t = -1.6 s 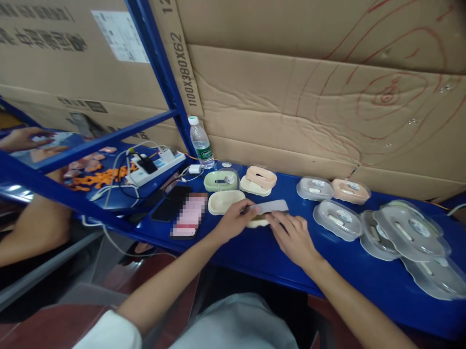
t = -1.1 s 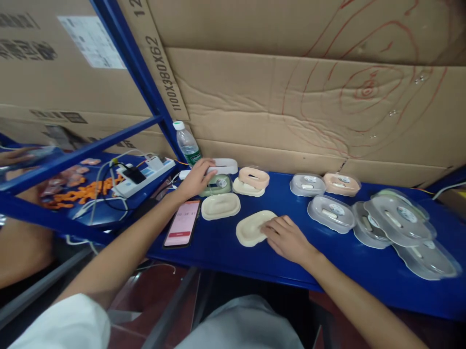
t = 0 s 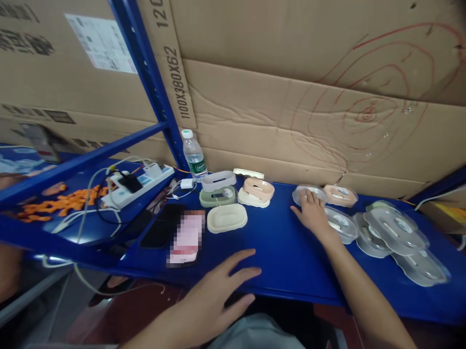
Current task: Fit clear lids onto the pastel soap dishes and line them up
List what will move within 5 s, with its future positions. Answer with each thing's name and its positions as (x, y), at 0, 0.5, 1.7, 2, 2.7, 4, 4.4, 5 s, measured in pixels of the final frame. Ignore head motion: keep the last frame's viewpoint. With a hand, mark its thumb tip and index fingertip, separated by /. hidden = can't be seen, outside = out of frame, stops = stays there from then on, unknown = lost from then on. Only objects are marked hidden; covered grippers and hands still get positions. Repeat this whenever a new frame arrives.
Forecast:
grey slotted soap dish: (309, 196) (285, 212) (280, 238) (280, 237) (223, 169) (214, 175) stops
cream soap dish base: hidden hidden (284, 257) (288, 259) (272, 238) (231, 166) stops
clear plastic lid: (309, 193) (286, 210) (265, 189) hidden hidden hidden hidden hidden
grey slotted soap dish: (340, 226) (340, 226) (340, 226) (340, 226) (340, 226) (336, 231) (287, 236) (272, 240)
clear plastic lid: (341, 223) (341, 223) (341, 223) (341, 223) (341, 223) (336, 227) (288, 232) (280, 212)
left hand: (248, 292)/(261, 269) (271, 256)/(276, 237) (282, 257)/(281, 245) (285, 253)/(283, 243) (221, 173)/(220, 170) (272, 269)/(275, 251) (269, 273)/(273, 248) (269, 272)/(272, 246)
right hand: (293, 202)/(297, 188) (291, 218)/(287, 204) (273, 194)/(269, 186) (295, 226)/(288, 222) (273, 254)/(268, 246) (313, 243)/(314, 223) (292, 247)/(289, 222) (281, 221)/(277, 201)

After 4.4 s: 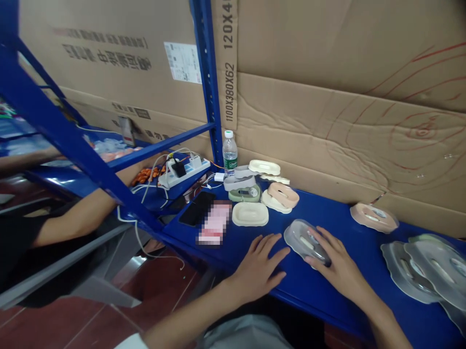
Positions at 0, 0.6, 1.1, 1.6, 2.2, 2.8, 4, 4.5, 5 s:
grey slotted soap dish: (307, 243) (289, 241) (285, 250) (283, 250) (294, 183) stops
cream soap dish base: hidden hidden (288, 273) (287, 264) (285, 255) (295, 256) (261, 189) stops
clear plastic lid: (308, 239) (302, 216) hidden hidden hidden hidden hidden hidden hidden
left hand: (283, 275)/(290, 251) (284, 273)/(290, 249) (283, 272)/(286, 258) (284, 270)/(288, 260) (290, 192)/(292, 187) (293, 259)/(300, 235) (256, 197)/(267, 197) (279, 255)/(288, 244) (278, 255)/(285, 251)
right hand: (310, 256)/(311, 230) (302, 227)/(301, 207) (254, 171)/(254, 159) (303, 262)/(300, 239) (287, 280)/(281, 266) (296, 276)/(287, 267) (297, 274)/(291, 263) (398, 275)/(423, 262) unknown

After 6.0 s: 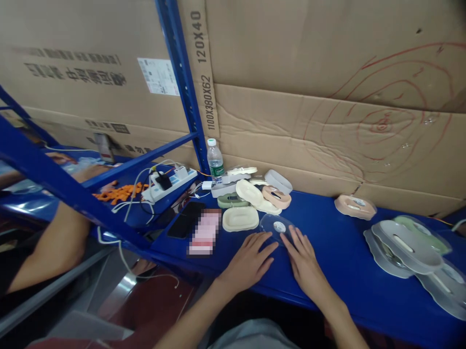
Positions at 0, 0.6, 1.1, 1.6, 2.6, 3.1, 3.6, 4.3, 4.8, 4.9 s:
clear plastic lid: (277, 227) (283, 234) stops
grey slotted soap dish: (406, 245) (396, 239) (283, 205) (292, 208) (310, 215) (308, 219) stops
cream soap dish base: hidden hidden (341, 243) (330, 238) (269, 222) stops
grey slotted soap dish: (387, 257) (387, 257) (387, 257) (387, 257) (387, 257) (387, 257) (387, 257) (362, 242) (335, 203) (317, 191)
clear plastic lid: (388, 254) (388, 254) (388, 254) (388, 254) (388, 254) (383, 246) (309, 214) (278, 202) stops
cream soap dish base: hidden hidden hidden hidden hidden hidden hidden hidden (328, 207) (312, 195)
left hand: (270, 260)/(279, 246) (269, 258)/(278, 251) (284, 260)/(287, 236) (277, 258)/(281, 241) (276, 260)/(280, 239) (276, 263)/(282, 245) (277, 260)/(284, 247) (271, 260)/(278, 248) (283, 261)/(291, 252) (282, 260)/(290, 252)
right hand: (293, 252)/(281, 234) (395, 244)/(390, 240) (285, 215)/(280, 210) (321, 239)/(329, 222) (311, 234)/(305, 219) (378, 252)/(382, 242) (304, 219)/(302, 207) (356, 245)/(362, 238) (337, 201)/(333, 201) (321, 195)/(319, 194)

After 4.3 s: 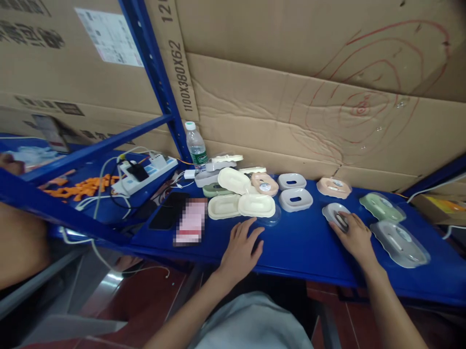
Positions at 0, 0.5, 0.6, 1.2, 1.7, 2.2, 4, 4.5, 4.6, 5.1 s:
grey slotted soap dish: (338, 217) (316, 185) (301, 174) (276, 161) (252, 168) stops
cream soap dish base: hidden (310, 189) (296, 178) (277, 177) stops
pink slotted soap dish: (334, 188) (334, 188) (334, 188) (334, 188) (334, 188) (333, 209) (299, 179) (252, 161) stops
clear plastic lid: (336, 184) (336, 184) (336, 184) (336, 184) (336, 184) (335, 203) (256, 181) stops
cream soap dish base: hidden hidden hidden hidden hidden hidden hidden (306, 200) (308, 202) (319, 207)
left hand: (258, 240)/(264, 229) (270, 240)/(276, 232) (269, 240)/(275, 231) (266, 241)/(273, 235) (264, 241)/(271, 234) (265, 240)/(271, 233) (273, 253)/(275, 242) (272, 255)/(272, 247) (272, 256)/(272, 248) (269, 251)/(272, 241)
right hand: (332, 220)/(338, 214) (318, 183)/(314, 183) (304, 178)/(302, 178) (280, 169)/(278, 166) (303, 175)/(302, 168) (325, 203)/(330, 191) (303, 197)/(303, 183) (258, 169)/(260, 157) (266, 173)/(271, 157) (319, 221)/(319, 214)

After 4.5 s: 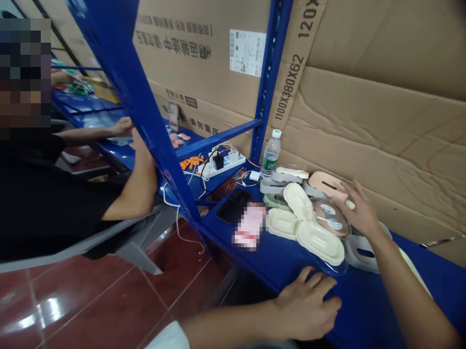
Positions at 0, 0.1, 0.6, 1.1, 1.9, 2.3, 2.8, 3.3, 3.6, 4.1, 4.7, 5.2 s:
cream soap dish base: (415, 271) (416, 274) (421, 284) (358, 218) outside stops
grey slotted soap dish: outside outside outside outside outside outside (452, 310) (438, 300) (444, 266) (381, 215) (367, 212) (366, 209)
clear plastic lid: outside outside outside outside outside outside (397, 231) (384, 260) stops
cream soap dish base: hidden hidden hidden hidden hidden hidden hidden hidden (446, 271) (393, 225) (382, 224) (393, 227)
left hand: (339, 315)/(336, 302) (338, 316)/(335, 303) (335, 307)/(340, 295) (325, 297)/(331, 284) (324, 289)/(327, 277) (322, 290)/(327, 279) (321, 288)/(327, 280) (322, 289)/(327, 283) (321, 288)/(327, 283) (321, 288)/(327, 284) stops
right hand: (335, 197)/(339, 183) (345, 205)/(354, 188) (408, 300)/(404, 287) (367, 236)/(358, 229) outside outside (377, 225)/(370, 211) (430, 317)/(432, 298) (440, 286)/(433, 271) (381, 218)/(378, 220) (370, 212)/(365, 207) (369, 213)/(363, 207)

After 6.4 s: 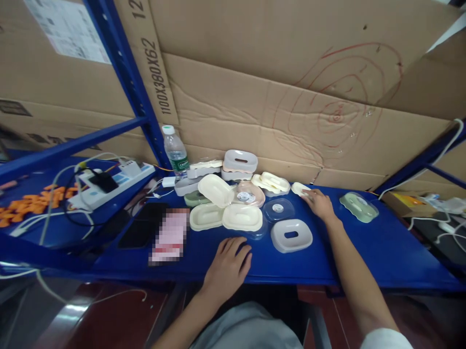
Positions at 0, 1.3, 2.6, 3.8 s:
cream soap dish base: (301, 190) (279, 205) stops
green soap dish with clear lid: (359, 207) (342, 203) hidden (303, 199)
left hand: (247, 254)/(253, 250) (244, 257)/(251, 247) (238, 253)/(243, 245) (238, 253)/(243, 246)
right hand: (304, 194)/(303, 193) (335, 203)/(345, 194) unknown

